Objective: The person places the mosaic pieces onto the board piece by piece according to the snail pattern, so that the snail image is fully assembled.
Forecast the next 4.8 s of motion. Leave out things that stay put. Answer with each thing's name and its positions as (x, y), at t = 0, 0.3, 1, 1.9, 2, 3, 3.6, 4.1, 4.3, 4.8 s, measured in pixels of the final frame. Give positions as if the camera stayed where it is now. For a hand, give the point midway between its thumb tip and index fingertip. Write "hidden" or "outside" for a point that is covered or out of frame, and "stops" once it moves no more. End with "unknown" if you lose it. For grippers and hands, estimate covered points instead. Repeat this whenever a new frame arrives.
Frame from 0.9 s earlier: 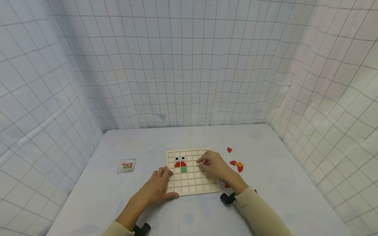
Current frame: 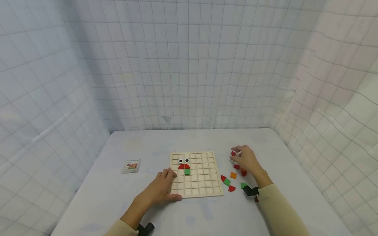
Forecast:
red quarter-circle tile: (233, 153) (233, 153) (233, 155) (230, 156) (229, 156) (210, 163) (196, 174) (190, 178) stops
right hand: (224, 154) (227, 155) (225, 157) (223, 157) (222, 157) (204, 165) (190, 176) (183, 180) stops

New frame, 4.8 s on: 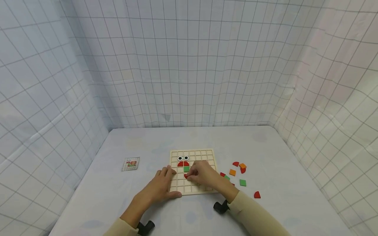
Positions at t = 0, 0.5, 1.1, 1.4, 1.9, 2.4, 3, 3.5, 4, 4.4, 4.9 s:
green square tile: (243, 183) (243, 183) (243, 183) (243, 183) (243, 183) (243, 183) (242, 182) (243, 183) (234, 178) (220, 175) (205, 176)
right hand: (181, 178) (182, 176) (187, 176) (195, 175) (221, 176) (233, 175) (235, 184) (235, 185) (227, 180) (214, 177) (198, 178)

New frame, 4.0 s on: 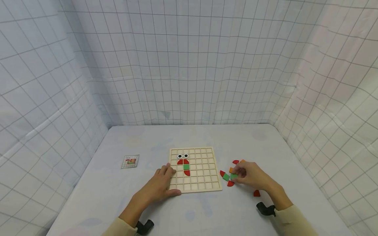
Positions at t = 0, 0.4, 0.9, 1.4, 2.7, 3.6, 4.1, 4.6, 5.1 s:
green square tile: (234, 176) (220, 174) (205, 174) (196, 174) (193, 173) stops
right hand: (227, 178) (214, 175) (198, 176) (191, 175) (188, 173) (214, 175) (219, 177) (220, 177) (218, 174)

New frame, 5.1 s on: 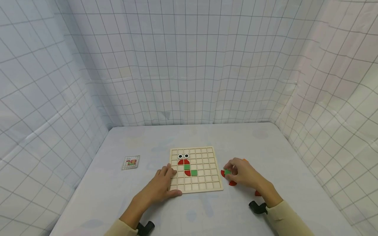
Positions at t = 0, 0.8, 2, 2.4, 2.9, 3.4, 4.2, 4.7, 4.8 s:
green square tile: (227, 172) (216, 171) (202, 173) stops
red quarter-circle tile: (233, 184) (233, 184) (233, 184) (233, 184) (233, 184) (233, 184) (232, 182) (230, 177) (230, 176)
right hand: (219, 174) (209, 173) (196, 175) (195, 174) (198, 176) (213, 175) (224, 183) (223, 179) (223, 177)

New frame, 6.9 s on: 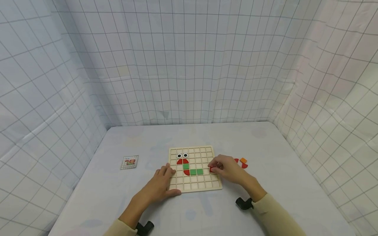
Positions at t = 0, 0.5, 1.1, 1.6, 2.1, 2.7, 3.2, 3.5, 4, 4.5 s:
right hand: (205, 169) (200, 169) (200, 171) (200, 171) (202, 172) (216, 163) (213, 173) (214, 174) (215, 173) (216, 167)

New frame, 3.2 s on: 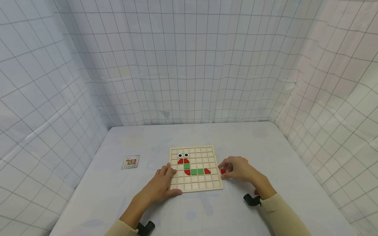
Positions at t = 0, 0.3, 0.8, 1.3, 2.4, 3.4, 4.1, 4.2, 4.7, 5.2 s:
red quarter-circle tile: (223, 171) (223, 172) (224, 171) (223, 168) (214, 162) (195, 160) stops
right hand: (214, 173) (215, 174) (216, 173) (217, 167) (208, 161) (189, 158) (187, 160) (187, 160) (187, 162) (191, 160)

